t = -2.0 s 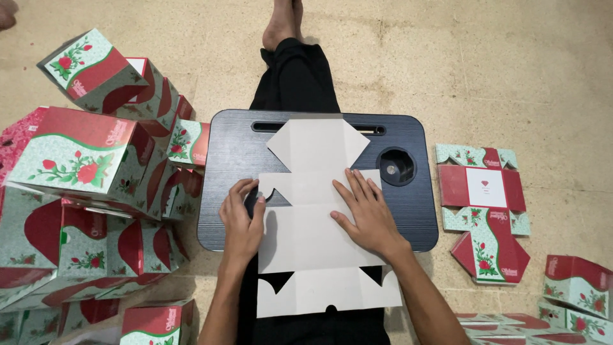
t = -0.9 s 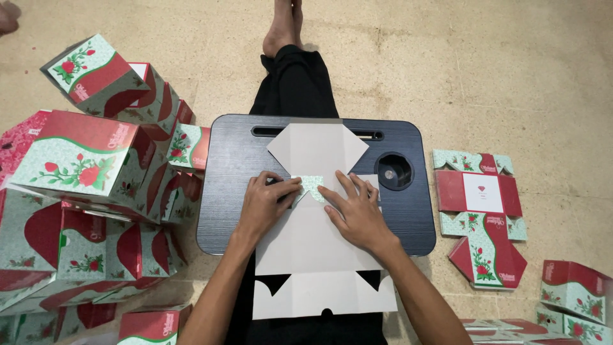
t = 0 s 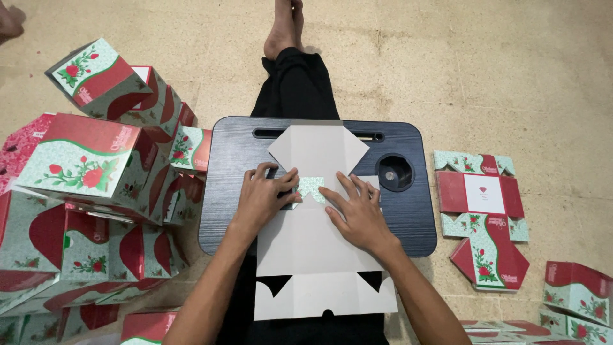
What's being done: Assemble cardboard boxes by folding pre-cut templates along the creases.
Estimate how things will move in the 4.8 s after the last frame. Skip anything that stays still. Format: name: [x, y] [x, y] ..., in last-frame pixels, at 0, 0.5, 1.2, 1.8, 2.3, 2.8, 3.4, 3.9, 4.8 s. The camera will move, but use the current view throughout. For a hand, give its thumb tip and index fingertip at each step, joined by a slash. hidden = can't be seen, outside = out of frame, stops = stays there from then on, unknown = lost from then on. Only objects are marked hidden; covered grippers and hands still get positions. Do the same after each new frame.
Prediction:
red and green floral cardboard box template with grey inside: [319, 218] [319, 217] [317, 218] [317, 218] [315, 218] [315, 207] [315, 197] stops
left hand: [299, 198]/[298, 181] [304, 209]/[301, 182] [300, 177]/[290, 159] [294, 204]/[278, 164] [296, 192]/[282, 155] [277, 192]/[271, 178] [355, 273]/[349, 238] [358, 253]/[357, 223] [353, 251]/[356, 224]
right hand: [328, 209]/[320, 192] [328, 207]/[320, 191] [327, 208]/[318, 192] [329, 207]/[319, 192] [330, 205]/[322, 189] [331, 190]/[322, 177] [346, 172]/[333, 167] [372, 168]/[358, 170] [390, 218]/[378, 210]

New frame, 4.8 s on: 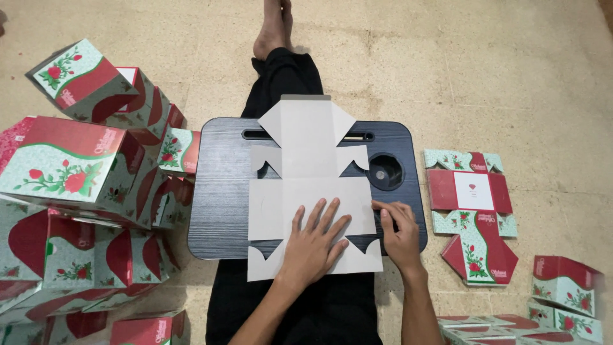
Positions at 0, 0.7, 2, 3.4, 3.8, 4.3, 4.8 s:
red and green floral cardboard box template with grey inside: [310, 186] [310, 186] [324, 182] stops
left hand: [349, 241]/[351, 215] [345, 240]/[346, 209] [357, 231]/[350, 196] [343, 221]/[346, 196] stops
right hand: [384, 209]/[372, 201] [382, 212]/[379, 198] [382, 238]/[367, 206] [350, 226]/[365, 175] [347, 219]/[368, 169] [348, 182]/[371, 144] [347, 169]/[365, 136]

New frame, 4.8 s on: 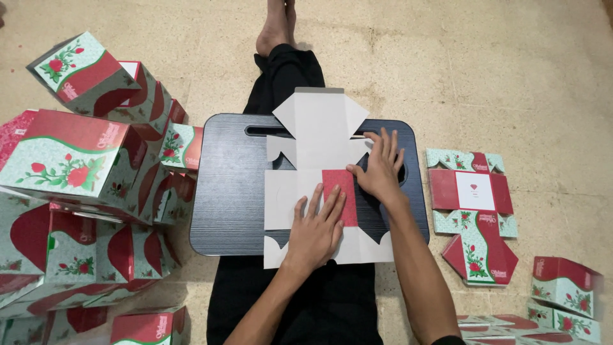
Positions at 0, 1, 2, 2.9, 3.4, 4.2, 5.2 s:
left hand: [342, 222]/[346, 195] [340, 220]/[342, 193] [338, 210]/[318, 179] [336, 219]/[339, 199] [281, 213]/[267, 187] [323, 231]/[324, 204] [301, 226]/[314, 212]
right hand: [347, 168]/[366, 136] [347, 203]/[365, 161] [366, 195]/[372, 170] [334, 220]/[341, 188] [329, 219]/[336, 187] [333, 218]/[332, 194] [322, 225]/[323, 200]

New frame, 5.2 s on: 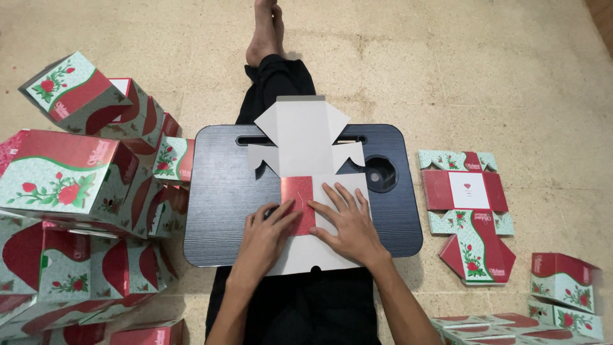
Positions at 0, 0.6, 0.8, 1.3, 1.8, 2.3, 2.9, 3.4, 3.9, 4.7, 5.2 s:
left hand: [288, 232]/[301, 217] [295, 235]/[292, 196] [295, 232]/[293, 195] [291, 205]/[291, 181] [292, 216]/[289, 189] [287, 239]/[287, 216] [301, 253]/[286, 235] [306, 257]/[294, 214] [313, 227]/[298, 193] [304, 253]/[293, 217] [300, 264]/[287, 228]

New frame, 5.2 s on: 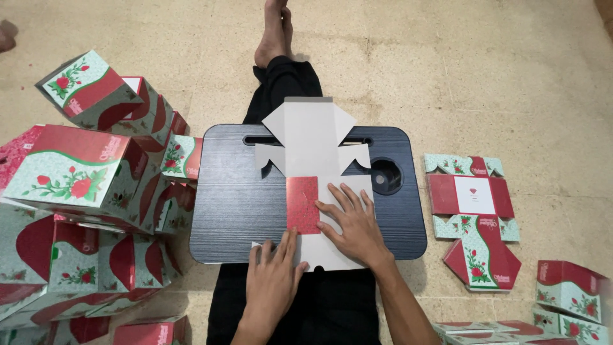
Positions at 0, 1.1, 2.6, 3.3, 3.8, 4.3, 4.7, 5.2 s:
left hand: [306, 264]/[294, 228] [315, 226]/[298, 196] [309, 254]/[296, 232] [304, 224]/[301, 192] [303, 224]/[302, 193] [307, 227]/[305, 196] [331, 242]/[305, 206] [358, 256]/[347, 218]
right hand: [318, 224]/[316, 206] [317, 220]/[317, 207] [342, 209]/[331, 205] [335, 230]/[342, 196] [319, 234]/[334, 187] [311, 235]/[331, 184] [341, 226]/[345, 201] [347, 215]/[349, 201]

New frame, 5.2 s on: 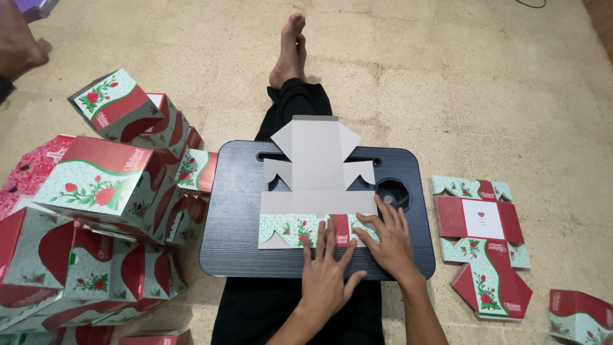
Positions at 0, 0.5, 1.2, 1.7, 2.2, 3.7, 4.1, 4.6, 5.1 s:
red and green floral cardboard box template with grey inside: [319, 196] [318, 196] [318, 195] [318, 195] [320, 194] [371, 208] [364, 221] [368, 222] [369, 224]
left hand: [366, 273]/[357, 234] [315, 263]/[300, 234] [343, 262]/[331, 227] [357, 268]/[340, 228] [306, 262]/[293, 230] [326, 266]/[325, 254] [282, 266]/[288, 251] [294, 241]/[288, 216] [287, 236]/[292, 221]
right hand: [356, 232]/[358, 218] [357, 231]/[357, 217] [356, 229]/[357, 216] [357, 228]/[358, 215] [359, 228]/[364, 212] [332, 281]/[330, 271] [324, 264]/[320, 225] [329, 260]/[325, 230] [312, 248]/[307, 226]

